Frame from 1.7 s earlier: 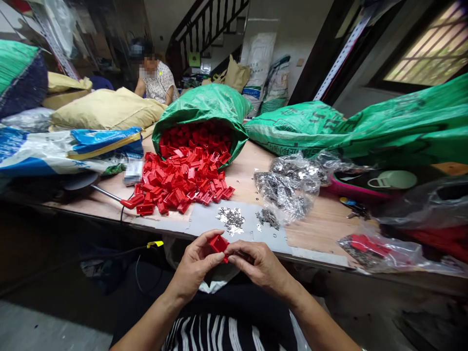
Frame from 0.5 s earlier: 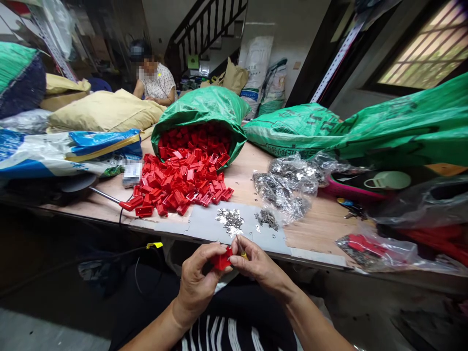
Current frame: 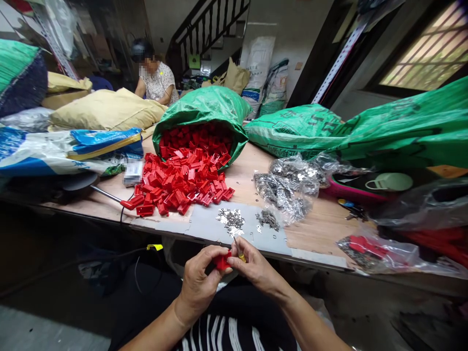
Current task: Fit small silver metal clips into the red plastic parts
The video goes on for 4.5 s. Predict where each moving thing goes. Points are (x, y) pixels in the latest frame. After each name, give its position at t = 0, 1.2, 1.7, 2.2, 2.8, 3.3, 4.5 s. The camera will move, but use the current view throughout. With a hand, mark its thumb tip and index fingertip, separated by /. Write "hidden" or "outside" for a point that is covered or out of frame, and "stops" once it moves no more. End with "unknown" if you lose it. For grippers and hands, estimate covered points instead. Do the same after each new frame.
red plastic part: (223, 262) (212, 250) (208, 248) (214, 247) (216, 243) (213, 234) (214, 234)
small yellow-handled screwdriver: (241, 254) hidden hidden (236, 242) (234, 239) (232, 237) (225, 243)
left hand: (227, 266)/(229, 252) (214, 255)/(209, 240) (213, 253)/(209, 237) (219, 252)/(217, 238) (218, 247)/(213, 228) (216, 241)/(218, 227) (218, 242)/(222, 231)
right hand: (228, 256)/(235, 257) (238, 236)/(236, 237) (234, 231)/(234, 233) (224, 240)/(224, 237) (230, 241)/(226, 242) (232, 240)/(224, 233) (229, 242)/(223, 242)

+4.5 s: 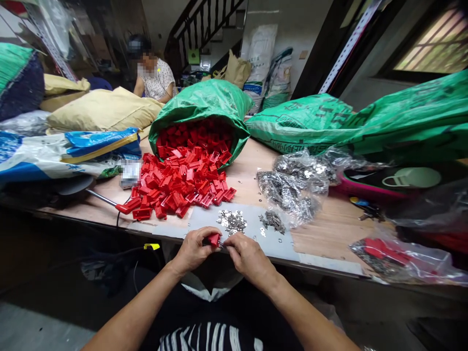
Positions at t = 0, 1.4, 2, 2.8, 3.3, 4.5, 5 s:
red plastic part: (214, 239) (214, 255) (210, 256) hidden hidden hidden hidden
red plastic part: (229, 195) (229, 195) (229, 195) (232, 192) (212, 272) (221, 259) (221, 265)
small yellow-handled screwdriver: (226, 248) hidden (227, 265) hidden hidden hidden hidden
left hand: (218, 247)/(223, 236) (208, 246)/(213, 246) (206, 253)/(204, 261) (209, 258)/(207, 251) (210, 258)/(214, 248) (227, 267)/(222, 245) (227, 270)/(223, 250)
right hand: (230, 247)/(224, 247) (222, 251)/(212, 252) (214, 261)/(217, 259) (230, 205)/(226, 200) (221, 288)/(212, 290) (238, 250)/(236, 249) (235, 258)/(226, 258)

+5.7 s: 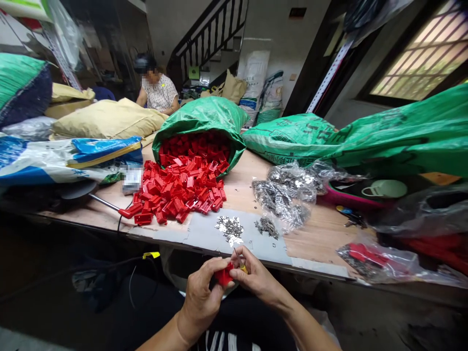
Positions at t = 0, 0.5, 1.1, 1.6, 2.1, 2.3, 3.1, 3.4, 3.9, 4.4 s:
red plastic part: (224, 274) (223, 279) (208, 262) (207, 258) (208, 254) (208, 255) (209, 257) (210, 256) (212, 248) (214, 247)
small yellow-handled screwdriver: (242, 266) (240, 273) hidden hidden hidden hidden hidden hidden (244, 241) hidden
left hand: (225, 280)/(230, 263) (228, 288)/(226, 269) (215, 267)/(211, 254) (213, 263)/(208, 250) (212, 258)/(207, 243) (212, 260)/(207, 244) (213, 261)/(208, 245) (212, 259)/(207, 242) (214, 249)/(209, 230) (217, 249)/(215, 230)
right hand: (230, 269)/(235, 263) (232, 280)/(233, 273) (233, 240)/(232, 240) (233, 235)/(232, 236) (237, 235)/(232, 236) (244, 235)/(238, 234) (239, 241)/(237, 242) (245, 238)/(242, 238) (233, 243)/(233, 246) (224, 256)/(224, 257)

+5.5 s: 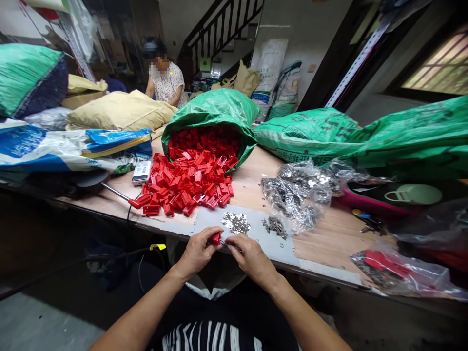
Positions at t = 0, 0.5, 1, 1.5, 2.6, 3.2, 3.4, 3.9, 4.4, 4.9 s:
red plastic part: (216, 238) (217, 239) (214, 239) (217, 250) (205, 260) hidden hidden hidden hidden hidden
red plastic part: (224, 200) (224, 200) (224, 200) (224, 200) (224, 200) (225, 200) (221, 215) (225, 280) (220, 274) (219, 274)
left hand: (218, 245)/(225, 230) (218, 246)/(226, 234) (220, 246)/(222, 234) (213, 241)/(214, 244) (211, 260)/(209, 255) (213, 262)/(213, 257) (208, 252)/(213, 245) (221, 269)/(228, 262) (220, 266)/(220, 254) (218, 267)/(221, 257)
right hand: (231, 246)/(224, 244) (230, 245)/(223, 247) (234, 244)/(227, 241) (226, 255)/(217, 242) (234, 227)/(231, 219) (224, 204)/(226, 194) (220, 220)/(221, 210) (228, 264)/(225, 271) (274, 230)/(270, 226) (280, 236)/(278, 237)

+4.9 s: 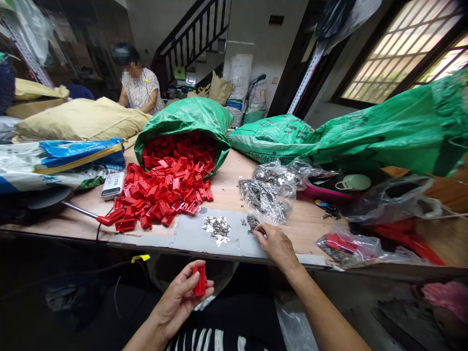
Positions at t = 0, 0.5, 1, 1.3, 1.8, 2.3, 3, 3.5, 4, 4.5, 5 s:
red plastic part: (200, 280) (202, 281) (204, 281) (202, 281) (206, 279) (206, 258) (207, 258) (207, 259) (208, 260) (209, 273) (206, 274)
left hand: (200, 273)/(203, 262) (201, 273)/(202, 264) (201, 273)/(202, 266) (200, 273)/(200, 266) (208, 276)/(196, 270) (211, 265)/(206, 249) (212, 265)/(211, 250) (212, 265)/(211, 250) (211, 266)/(210, 250) (212, 278)/(215, 263) (212, 280)/(209, 264)
right hand: (257, 232)/(256, 233) (254, 231)/(254, 231) (253, 231)/(252, 229) (255, 229)/(253, 231) (255, 235)/(252, 234) (242, 235)/(243, 237) (221, 254)/(218, 257) (221, 257)/(217, 258) (221, 251)/(221, 253) (217, 268)/(222, 264) (218, 272)/(219, 267)

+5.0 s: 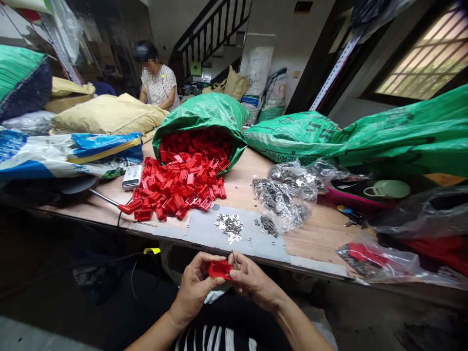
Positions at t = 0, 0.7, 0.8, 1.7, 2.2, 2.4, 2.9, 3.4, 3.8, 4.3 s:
red plastic part: (220, 270) (211, 257) (210, 254) (215, 253) (209, 241) (210, 240) (210, 240) (211, 241) (209, 242) (211, 252)
small yellow-handled screwdriver: (236, 264) hidden hidden hidden (230, 245) (226, 247) (223, 247) (225, 244) (227, 242) (223, 249)
left hand: (224, 277)/(221, 261) (215, 263)/(212, 249) (214, 259)/(211, 245) (214, 254)/(212, 237) (213, 248)/(215, 234) (214, 247)/(219, 231) (214, 247)/(219, 230) (213, 247)/(219, 233) (215, 248)/(216, 236) (207, 243)/(209, 245)
right hand: (231, 270)/(231, 265) (234, 237)/(234, 239) (233, 237)/(234, 238) (226, 250)/(231, 253) (228, 249)/(223, 245) (226, 247)/(221, 245) (226, 247)/(220, 246) (225, 247)/(219, 248) (228, 245)/(222, 244) (221, 255)/(213, 244)

